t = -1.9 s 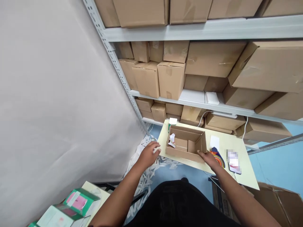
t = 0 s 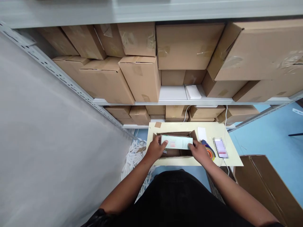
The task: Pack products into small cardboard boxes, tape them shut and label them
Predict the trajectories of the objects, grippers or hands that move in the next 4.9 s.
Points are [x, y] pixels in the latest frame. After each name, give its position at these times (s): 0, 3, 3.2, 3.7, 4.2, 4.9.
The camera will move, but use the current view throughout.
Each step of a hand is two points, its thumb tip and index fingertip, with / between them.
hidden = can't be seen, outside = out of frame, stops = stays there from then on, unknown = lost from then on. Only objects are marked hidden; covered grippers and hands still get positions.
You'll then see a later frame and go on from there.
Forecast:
small cardboard shipping box: [175, 145] outside outside outside outside outside
green and white product carton: [177, 143] outside outside outside outside outside
right hand: [189, 143]/[189, 145] outside outside outside outside outside

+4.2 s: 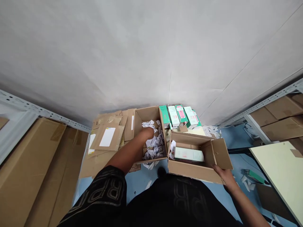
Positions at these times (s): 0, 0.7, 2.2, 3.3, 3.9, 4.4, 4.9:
small cardboard shipping box: [197, 157] [198, 158] outside outside outside stops
green and white product carton: [189, 154] [199, 159] outside outside hidden hidden hidden
wad of crumpled white paper: [152, 131] [195, 153] outside outside hidden hidden hidden
left hand: [155, 137]/[154, 134] [195, 159]/[200, 145] [298, 155]/[297, 153] outside outside outside outside
right hand: [213, 164]/[212, 161] [219, 171]/[216, 167] outside outside outside outside outside

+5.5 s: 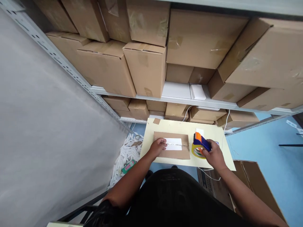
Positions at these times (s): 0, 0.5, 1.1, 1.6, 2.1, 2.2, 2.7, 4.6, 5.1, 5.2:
small cardboard shipping box: [171, 145] [168, 150] [168, 149] [168, 149] [167, 147] [167, 147] [171, 147] [170, 145] [174, 135] [174, 132]
blue and orange tape dispenser: [200, 146] [170, 140] [165, 142] [170, 142] [168, 143] [168, 143] [176, 142] [195, 153] [194, 156] [194, 156]
left hand: [167, 142]/[166, 142] [163, 137]/[164, 141] [155, 138]/[157, 141] [150, 142]/[152, 145] [155, 147]/[157, 138] [160, 152]/[160, 139] [163, 153]/[160, 139] [155, 158]/[155, 150] [160, 140]/[159, 139] [161, 137]/[159, 136]
right hand: [203, 148]/[205, 141] [178, 144]/[174, 135] [172, 146]/[169, 137] [178, 147]/[174, 137] [177, 147]/[171, 136] [177, 146]/[171, 136] [186, 144]/[179, 136] [190, 159]/[189, 151] [187, 133]/[188, 136] [187, 130]/[188, 134]

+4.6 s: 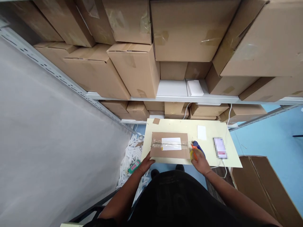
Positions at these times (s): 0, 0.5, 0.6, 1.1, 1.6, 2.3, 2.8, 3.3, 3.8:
small cardboard shipping box: [169, 146] [174, 135] [173, 132] [174, 131] [174, 131] [174, 131] [174, 131] [174, 131] [170, 135]
blue and orange tape dispenser: [196, 151] [195, 155] [195, 155] [198, 152] [198, 150] [202, 150] [192, 158] [184, 162] [182, 160]
left hand: [156, 159]/[156, 151] [160, 141]/[159, 140] [160, 137]/[159, 137] [158, 139]/[155, 136] [193, 144]/[191, 147] [202, 142]/[201, 145] [197, 135]/[194, 132] unknown
right hand: [192, 158]/[191, 150] [187, 131]/[188, 134] [187, 129]/[188, 132] [197, 143]/[200, 139] [202, 151]/[203, 150] [204, 157]/[205, 148] [194, 160]/[194, 156] [186, 164]/[187, 159] [185, 160]/[184, 156]

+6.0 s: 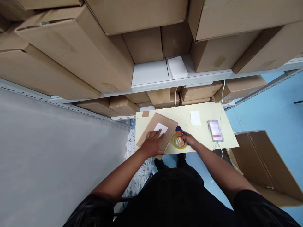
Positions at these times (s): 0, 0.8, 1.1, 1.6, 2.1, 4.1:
small cardboard shipping box: [158, 131] [162, 128] [155, 126] [154, 125] [153, 124] [157, 134]
blue and orange tape dispenser: [179, 139] [175, 158] [179, 137] [183, 154] [165, 155] [150, 74]
left hand: [165, 154]/[166, 135] [173, 139]/[165, 124] [163, 149]/[163, 130] unknown
right hand: [180, 138]/[179, 134] [178, 160]/[177, 150] [181, 138]/[178, 133] [185, 153]/[182, 141] [164, 153]/[160, 148] [180, 141]/[176, 142]

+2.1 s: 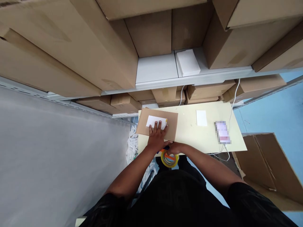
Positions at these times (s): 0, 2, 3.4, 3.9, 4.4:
small cardboard shipping box: [157, 124] [162, 134] stops
blue and orange tape dispenser: [169, 156] [158, 71] stops
left hand: [170, 141]/[168, 125] [145, 154]/[149, 154] [201, 129]/[201, 127] [199, 122]/[199, 122] [200, 123]/[199, 123]
right hand: [168, 155]/[164, 149] [186, 143]/[181, 143] [203, 144]/[200, 147] [211, 144]/[208, 146] [212, 141]/[208, 144]

